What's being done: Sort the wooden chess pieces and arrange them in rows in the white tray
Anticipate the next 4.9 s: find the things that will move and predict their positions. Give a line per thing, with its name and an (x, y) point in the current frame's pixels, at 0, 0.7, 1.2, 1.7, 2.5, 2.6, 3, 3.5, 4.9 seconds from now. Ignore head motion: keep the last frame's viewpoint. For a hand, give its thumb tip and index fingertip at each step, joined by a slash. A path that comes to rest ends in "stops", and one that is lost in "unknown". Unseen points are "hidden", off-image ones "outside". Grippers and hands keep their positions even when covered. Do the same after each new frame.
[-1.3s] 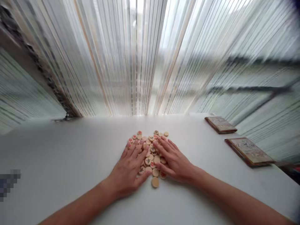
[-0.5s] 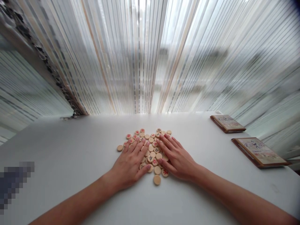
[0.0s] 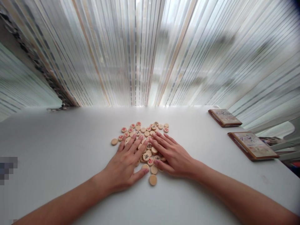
pile of round wooden chess pieces: (146, 145) (144, 143) (142, 143) (144, 144) (146, 147) (146, 148) (145, 151) (147, 149) (149, 147)
left hand: (148, 167)/(148, 142) (152, 169)/(149, 142) (157, 194)/(157, 155) (149, 173)/(149, 150) (133, 140)/(131, 125) (133, 137)/(129, 123) (145, 135)/(142, 122) (143, 136)/(141, 124) (133, 137)/(134, 123)
right hand: (154, 161)/(149, 139) (151, 167)/(146, 142) (159, 147)/(163, 128) (156, 158)/(151, 139) (159, 144)/(159, 128) (159, 140)/(160, 126) (146, 138)/(146, 122) (152, 128)/(155, 117) (160, 126)/(156, 117)

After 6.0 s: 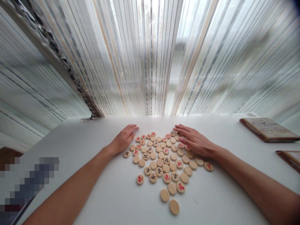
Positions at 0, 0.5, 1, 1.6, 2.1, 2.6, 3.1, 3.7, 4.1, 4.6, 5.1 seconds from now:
left hand: (135, 132)/(140, 129) (147, 137)/(150, 130) (154, 166)/(148, 138) (171, 194)/(149, 152) (163, 182)/(146, 145) (166, 183)/(152, 144) (167, 179)/(155, 145) (150, 160)/(142, 136) (160, 182)/(150, 140) (168, 189)/(156, 143) (160, 163)/(150, 137)
right hand: (178, 138)/(172, 129) (178, 136)/(172, 127) (183, 168)/(181, 135) (174, 197)/(179, 150) (183, 182)/(189, 142) (175, 193)/(174, 144) (173, 189)/(171, 145) (180, 191)/(175, 142) (179, 190)/(174, 145) (171, 186)/(171, 144) (175, 171)/(175, 141)

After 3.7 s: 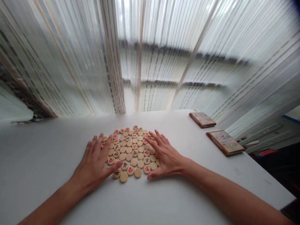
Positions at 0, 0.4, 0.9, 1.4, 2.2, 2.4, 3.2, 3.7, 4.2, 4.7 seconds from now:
pile of round wooden chess pieces: (130, 152) (135, 152) (133, 152) (134, 152) (136, 152) (137, 152) (136, 151) stops
left hand: (119, 161)/(110, 137) (129, 179)/(119, 140) (136, 183)/(125, 142) (128, 161)/(119, 137) (126, 135)/(126, 126) (126, 137)/(128, 127) (131, 127)/(129, 117) (129, 188)/(126, 145) (130, 185)/(126, 146) (124, 167)/(125, 144)
right hand: (147, 181)/(143, 139) (146, 181)/(143, 141) (139, 180)/(139, 140) (143, 164)/(143, 137) (138, 135)/(133, 126) (138, 133)/(134, 125) (145, 124)/(138, 121) (145, 126)/(139, 121) (145, 127)/(141, 122) (153, 125)/(152, 123)

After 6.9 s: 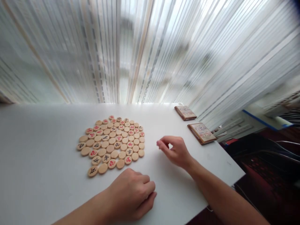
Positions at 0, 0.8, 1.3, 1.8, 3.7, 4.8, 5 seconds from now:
brown printed box lid: (185, 112) (178, 106) (108, 135) (131, 118) (184, 112) (187, 115) (187, 115)
white cardboard tray: hidden hidden (96, 148) (75, 148) (80, 144) (50, 98) (76, 89)
left hand: (153, 192)/(146, 197) (154, 184)/(152, 186) (71, 123)/(120, 119) (45, 129)/(90, 121) (46, 129)/(87, 122) outside/(63, 73) (51, 61)/(90, 69)
right hand: (158, 140)/(162, 149) (177, 110)/(180, 106) (111, 149)/(117, 118) (141, 118)/(129, 115) (187, 115)/(189, 112) (193, 129)/(198, 120) (182, 127)/(183, 118)

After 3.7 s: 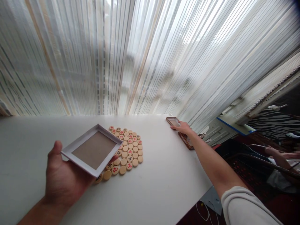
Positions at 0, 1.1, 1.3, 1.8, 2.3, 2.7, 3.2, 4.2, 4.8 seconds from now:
white cardboard tray: (93, 150) (82, 114) (102, 107) (97, 212) outside outside stops
round wooden chess piece with black character: hidden hidden hidden hidden hidden hidden hidden (115, 134) (99, 180)
left hand: (66, 138)/(95, 132) (47, 99)/(87, 95) (85, 89)/(105, 91) (93, 183)/(103, 184) (80, 156)/(82, 155) (90, 102)/(98, 106) (90, 131)/(90, 135) (85, 137)/(89, 142) (98, 183)/(96, 182)
right hand: (176, 124)/(178, 122) (182, 136)/(186, 129) (173, 135)/(173, 127) (121, 174)/(115, 170) (115, 192)/(112, 191) (123, 176)/(118, 178) (126, 147)/(126, 154) (112, 132)/(117, 133) (87, 190)/(96, 184)

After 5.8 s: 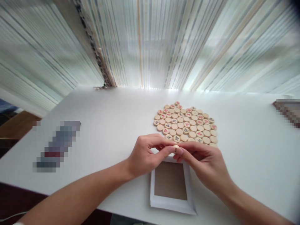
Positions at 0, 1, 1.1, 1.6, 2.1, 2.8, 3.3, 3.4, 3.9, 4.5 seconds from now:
left hand: (177, 149)/(180, 147) (179, 151)/(183, 141) (179, 152)/(185, 141) (180, 159)/(186, 149) (178, 151)/(182, 141) (180, 157)/(186, 145) (180, 153)/(184, 147) (179, 152)/(183, 147) (178, 150)/(180, 141) (176, 149)/(178, 140)
right hand: (176, 150)/(173, 149) (178, 147)/(173, 143) (176, 151)/(173, 144) (175, 153)/(175, 153) (176, 154)/(171, 143) (176, 153)/(172, 149) (177, 154)/(169, 146) (176, 155)/(169, 146) (175, 153)/(175, 143) (180, 150)/(177, 140)

